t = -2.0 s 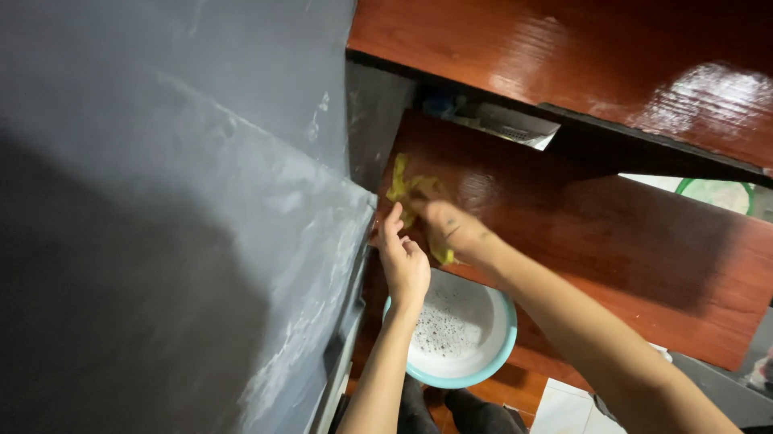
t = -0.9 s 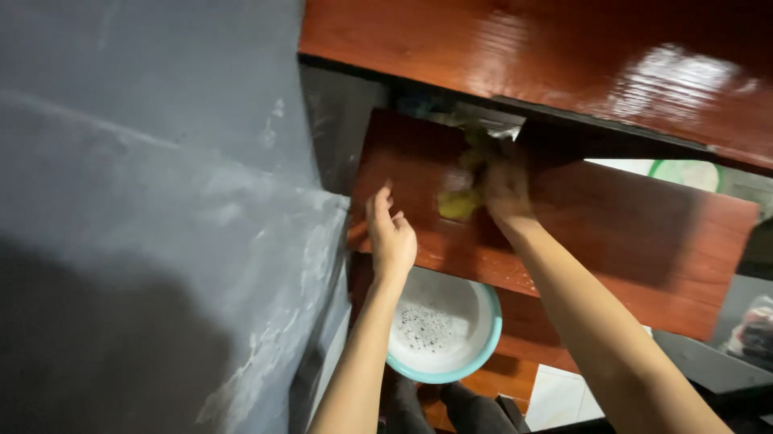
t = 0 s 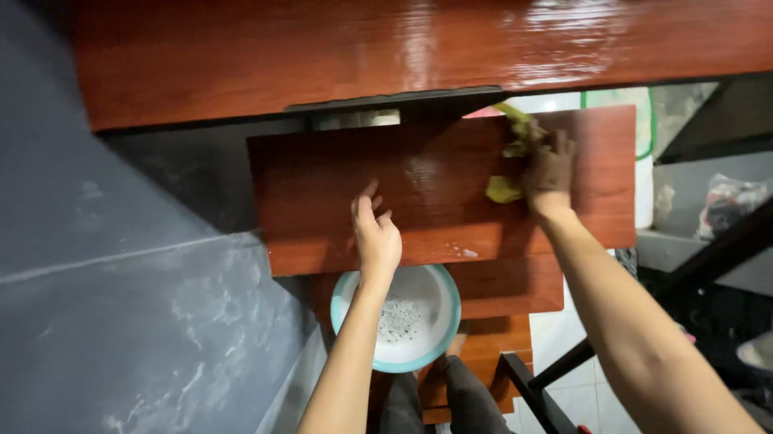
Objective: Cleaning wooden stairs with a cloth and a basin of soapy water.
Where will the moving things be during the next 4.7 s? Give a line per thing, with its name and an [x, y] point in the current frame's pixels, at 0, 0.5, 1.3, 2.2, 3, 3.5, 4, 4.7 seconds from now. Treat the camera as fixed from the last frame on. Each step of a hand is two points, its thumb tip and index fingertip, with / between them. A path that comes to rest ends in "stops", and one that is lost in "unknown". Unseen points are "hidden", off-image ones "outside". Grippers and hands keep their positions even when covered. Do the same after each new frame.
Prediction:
yellow cleaning cloth: [516, 154] [409, 201] [551, 216] [532, 144] [632, 115] [547, 156] [661, 131] [653, 188]
left hand: [383, 216]/[376, 181] [391, 230]/[390, 191] [496, 237]/[503, 204] [437, 206]/[441, 181] [456, 188]/[465, 161] [510, 181]/[524, 150] [539, 184]/[558, 156] [546, 204]/[566, 176]
right hand: [532, 161]/[524, 126] [410, 233]/[410, 216] [531, 226]/[533, 213] [510, 157]/[533, 132] [603, 139]/[602, 109] [526, 179]/[532, 147] [639, 134]/[656, 110] [629, 203]/[635, 174]

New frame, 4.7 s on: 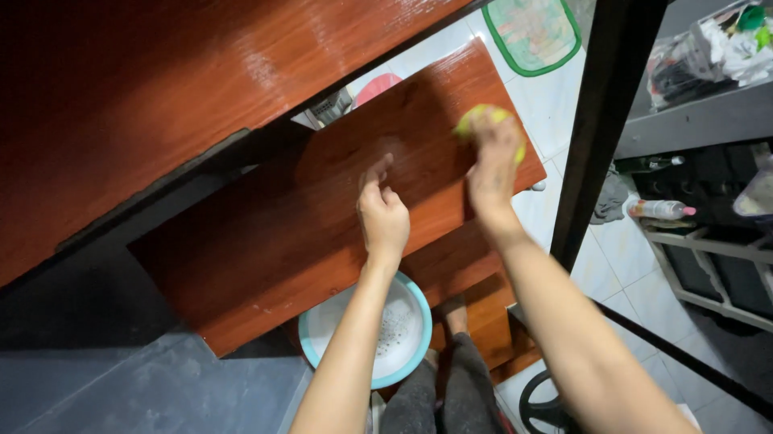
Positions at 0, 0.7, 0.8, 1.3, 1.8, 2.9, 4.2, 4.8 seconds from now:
yellow cleaning cloth: [488, 130] [521, 156] [503, 164] [468, 54] [300, 161] [263, 187] [389, 232] [196, 338]
left hand: [384, 193]/[389, 157] [388, 198]/[394, 164] [384, 199]/[389, 165] [333, 209]/[330, 171] [262, 239]/[251, 209] [241, 259]/[226, 230] [271, 339]/[253, 312] [224, 391]/[196, 374]
right hand: [474, 154]/[465, 123] [510, 194]/[515, 146] [495, 192]/[497, 146] [443, 62]/[439, 33] [301, 188]/[281, 166] [277, 225]/[255, 206] [400, 261]/[365, 238] [224, 359]/[184, 365]

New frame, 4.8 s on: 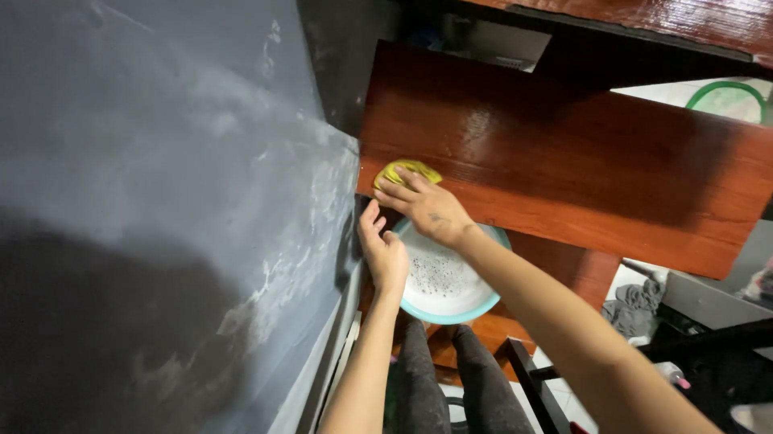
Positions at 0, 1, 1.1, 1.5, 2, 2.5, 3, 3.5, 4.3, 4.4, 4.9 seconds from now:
yellow cleaning cloth: [407, 176] [356, 142] [349, 112] [492, 104] [725, 217] [569, 231] [726, 267] [622, 247] [509, 281] [507, 280] [499, 283]
left hand: [389, 236]/[375, 204] [355, 234]/[341, 204] [358, 230]/[346, 199] [407, 206]/[406, 172] [510, 210]/[515, 179] [523, 226]/[529, 197] [561, 240]/[565, 208] [499, 252]/[501, 225] [431, 282]/[432, 261] [421, 282]/[422, 261] [409, 284]/[406, 260]
right hand: [414, 211]/[381, 191] [353, 169]/[333, 145] [342, 138]/[325, 116] [480, 127]/[470, 107] [683, 226]/[719, 199] [554, 254]/[557, 225] [688, 266]/[731, 247] [612, 281]/[615, 239] [529, 275]/[517, 264] [528, 271]/[514, 263] [515, 260]/[510, 258]

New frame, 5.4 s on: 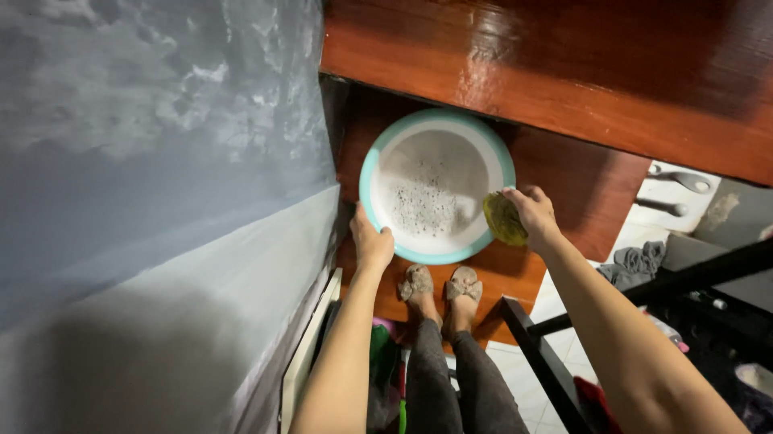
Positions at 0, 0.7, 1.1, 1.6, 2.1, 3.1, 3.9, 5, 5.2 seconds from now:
yellow cleaning cloth: [505, 218] [520, 248] [571, 291] outside outside outside hidden outside outside
white basin with turquoise rim: [436, 186] [442, 212] [454, 237] [522, 308] [552, 342] [506, 315] outside outside outside
left hand: [383, 228]/[357, 202] [368, 238]/[352, 220] [354, 283]/[324, 256] [374, 412]/[336, 347] outside/[350, 422] outside unknown
right hand: [507, 187]/[518, 188] [527, 209]/[526, 212] [586, 240]/[578, 242] outside outside outside unknown

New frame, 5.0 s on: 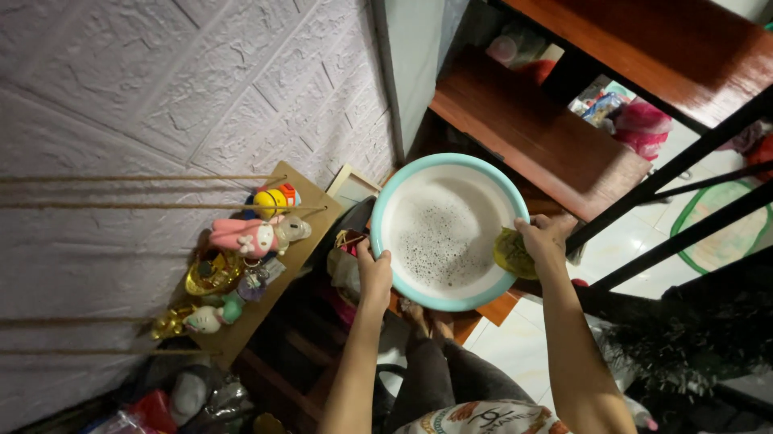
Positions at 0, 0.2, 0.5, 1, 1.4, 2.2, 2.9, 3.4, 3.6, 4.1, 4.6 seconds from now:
yellow cleaning cloth: [515, 253] [503, 259] [494, 274] [495, 277] [502, 288] [499, 287] [494, 285] [489, 288] [484, 282] [466, 263] [456, 251]
white basin with turquoise rim: [449, 231] [439, 234] [431, 245] [437, 251] [446, 268] [450, 273] [451, 290] [447, 284] [442, 273] [431, 248] [426, 233]
left hand: [386, 251]/[374, 238] [379, 252]/[368, 238] [373, 258]/[364, 243] [379, 266]/[370, 252] [391, 285]/[380, 272] [400, 290]/[388, 279] [410, 316]/[398, 306] [403, 303]/[392, 292] [400, 289]/[390, 277] [392, 268]/[389, 255] [392, 252]/[389, 242]
right hand: [518, 219]/[525, 223] [508, 228]/[515, 232] [499, 243]/[506, 248] [500, 247]/[506, 251] [505, 258]/[512, 259] [503, 262]/[511, 262] [495, 262]/[500, 259] [493, 263]/[499, 261] [489, 259]/[496, 259] [472, 243]/[478, 244] [464, 233]/[469, 234]

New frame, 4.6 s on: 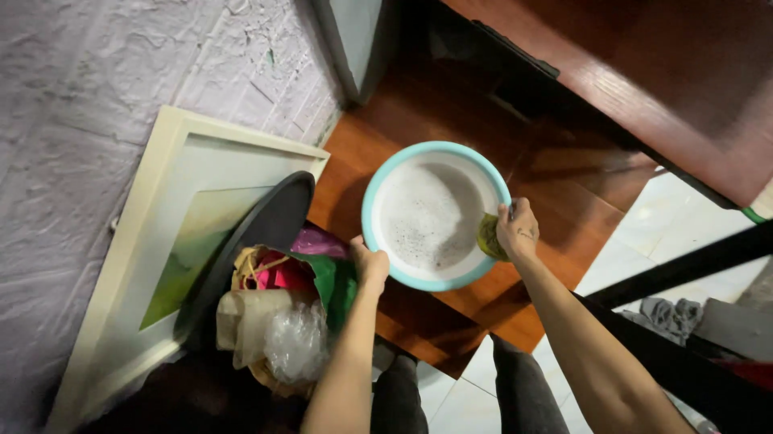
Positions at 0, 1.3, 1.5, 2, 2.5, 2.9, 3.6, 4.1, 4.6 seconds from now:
yellow cleaning cloth: [492, 236] [425, 219] [425, 215] [424, 214] [423, 228] [418, 224] [441, 236] [460, 230] [453, 232]
left hand: [380, 252]/[373, 233] [414, 197]/[432, 203] [405, 196]/[417, 203] [407, 213]/[413, 214] [408, 202]/[422, 207] [412, 227]/[410, 230] [425, 219]/[445, 221] [436, 241]/[432, 223] [437, 242]/[441, 230]
right hand: [504, 205]/[513, 204] [430, 202]/[422, 214] [434, 188]/[437, 202] [426, 217]/[427, 211] [424, 196]/[429, 208] [422, 214]/[426, 210] [443, 208]/[444, 214] [445, 220]/[449, 209] [453, 188]/[446, 220]

